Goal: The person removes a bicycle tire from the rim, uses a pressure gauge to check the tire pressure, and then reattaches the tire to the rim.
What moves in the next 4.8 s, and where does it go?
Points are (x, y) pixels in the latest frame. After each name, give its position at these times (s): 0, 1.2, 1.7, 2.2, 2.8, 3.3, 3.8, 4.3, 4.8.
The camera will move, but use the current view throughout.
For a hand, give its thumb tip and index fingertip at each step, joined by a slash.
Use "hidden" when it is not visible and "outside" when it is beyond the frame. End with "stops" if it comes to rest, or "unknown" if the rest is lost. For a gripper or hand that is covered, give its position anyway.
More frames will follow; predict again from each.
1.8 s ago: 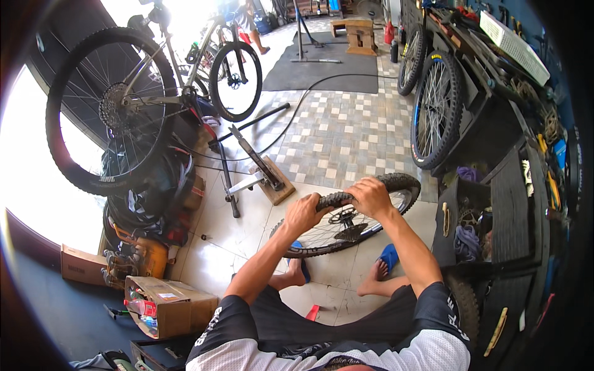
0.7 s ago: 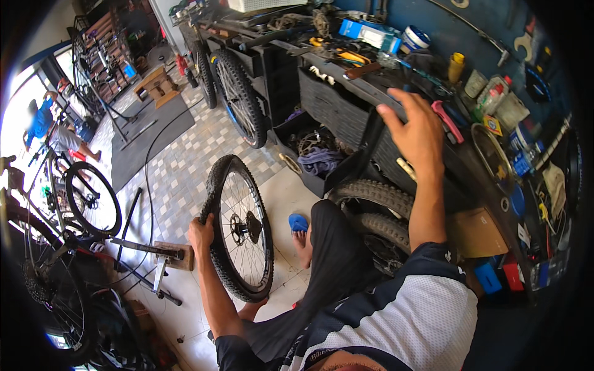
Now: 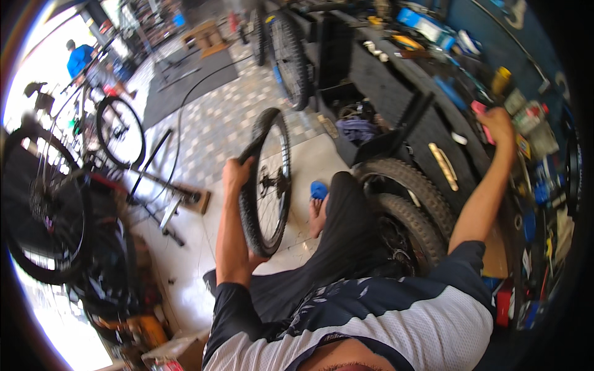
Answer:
pink tire lever: (483, 121) (273, 172) (270, 160) (259, 146) (291, 110) (270, 130) (277, 123) (374, 75) (458, 82)
left hand: (253, 158)/(240, 168) (260, 153)/(252, 166) (256, 151)/(254, 165) (250, 153)/(255, 156) (273, 188)/(277, 188) (240, 199)/(245, 198) (240, 187)/(239, 199) (248, 181)/(241, 188) (248, 177)/(231, 178)
right hand: (479, 116)/(488, 124) (281, 169)/(281, 168) (274, 161)/(277, 155) (266, 146)/(267, 147) (292, 114)/(297, 111) (274, 136)/(276, 132) (279, 127)/(283, 125) (374, 81)/(378, 82) (443, 70)/(461, 54)

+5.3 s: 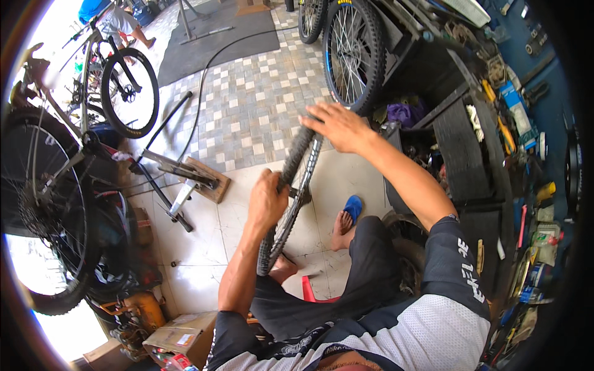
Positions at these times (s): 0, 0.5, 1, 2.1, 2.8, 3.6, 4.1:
knobby wheel with white rim lettering: (291, 197) (267, 163) (341, 186) (359, 176) (365, 183) (373, 192) (373, 192)
wheel with yellow tire logo and black rim: (313, 19) (313, 19) (313, 19) (313, 19) (313, 19) (309, 12) (308, 32)
left hand: (287, 187)/(281, 179) (212, 143)/(216, 110) (191, 241)/(189, 237) (200, 150)/(201, 151) outside outside outside
right hand: (330, 131)/(302, 117) (304, 173)/(315, 162) (348, 176)/(358, 174) (378, 129)/(381, 132) outside outside (306, 2)/outside

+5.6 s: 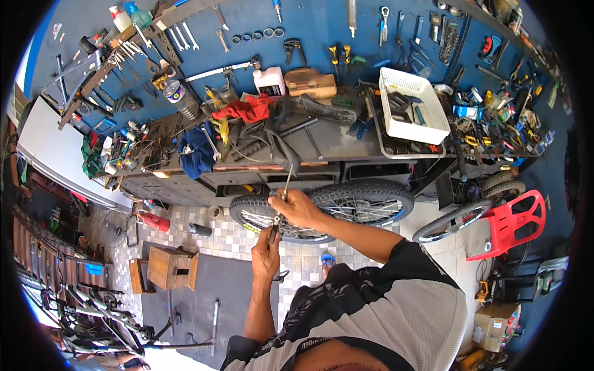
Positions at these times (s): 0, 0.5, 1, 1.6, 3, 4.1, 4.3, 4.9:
blue tire inflator with pressure gauge: hidden hidden outside (370, 6) (493, 245) (509, 204) (506, 201) (509, 195)
black air hose: (279, 275) (266, 299) (275, 307) (332, 370) (445, 359) (436, 291) (429, 278) (424, 266)
air blow gun with long metal nozzle: (283, 196) (328, 180) hidden hidden hidden hidden hidden hidden
left hand: (277, 234)/(273, 227) (301, 301)/(299, 301) (329, 285)/(326, 287) (354, 287)/(345, 286) (481, 271)/(468, 278) (482, 281)/(475, 284) (481, 256)/(481, 265) (479, 198)/(468, 211)
right hand: (270, 200)/(281, 211) (320, 176)/(327, 171) (332, 71)/(345, 61) outside (491, 259)/(482, 262) (513, 210)/(511, 206) (510, 207)/(508, 202) (512, 201)/(507, 197)

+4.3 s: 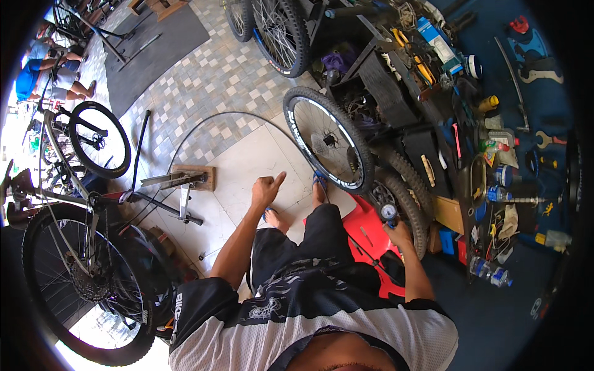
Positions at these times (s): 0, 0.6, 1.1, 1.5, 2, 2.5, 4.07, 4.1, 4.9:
knobby wheel with white rim lettering: (328, 140) (321, 144) (280, 142) (249, 152) (237, 180) (239, 181) (241, 176) (239, 175) (251, 186)
blue tire inflator with pressure gauge: (389, 213) (400, 218) (381, 195) (350, 163) (305, 156) (311, 140) (296, 181) (293, 180) (281, 203)
black air hose: (234, 112) (247, 103) (215, 111) (248, 110) (237, 111) (243, 131) (268, 122) (266, 120) (279, 117)
left hand: (285, 175)/(277, 189) (370, 154)/(347, 151) (281, 126)/(276, 129) (252, 153)/(244, 150) (226, 186)/(228, 186) (231, 197)/(231, 195) (268, 211)/(260, 210) (267, 208)/(260, 208) (265, 218)/(261, 215)
right hand: (383, 226)/(389, 220) (394, 226)/(396, 217) (379, 203)/(380, 192) (354, 171)/(355, 157) (318, 156)/(312, 143) (318, 142)/(315, 131) (309, 174)/(300, 166) (308, 174)/(299, 165) (294, 193)/(285, 186)

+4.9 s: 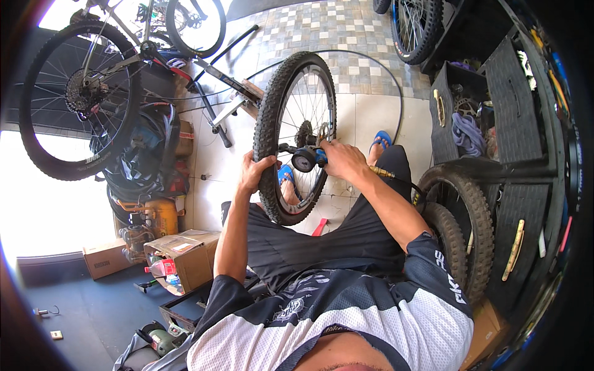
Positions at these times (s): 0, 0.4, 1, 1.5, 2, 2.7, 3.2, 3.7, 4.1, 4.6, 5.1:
blue tire inflator with pressure gauge: (306, 159) (304, 160) (303, 161) (303, 158) (306, 155) (308, 149) (310, 146) stops
left hand: (273, 158)/(274, 155) (273, 158)/(273, 154) (274, 160)/(273, 155) (275, 156)/(273, 154) (279, 150)/(275, 147) (283, 134)/(262, 128) (286, 133)/(265, 125) (286, 131)/(263, 118) stops
right hand: (332, 162)/(327, 147) (330, 161)/(325, 147) (329, 163)/(325, 150) (329, 161)/(325, 146) (331, 161)/(327, 145) (330, 159)/(329, 140) (332, 156)/(331, 138) stops

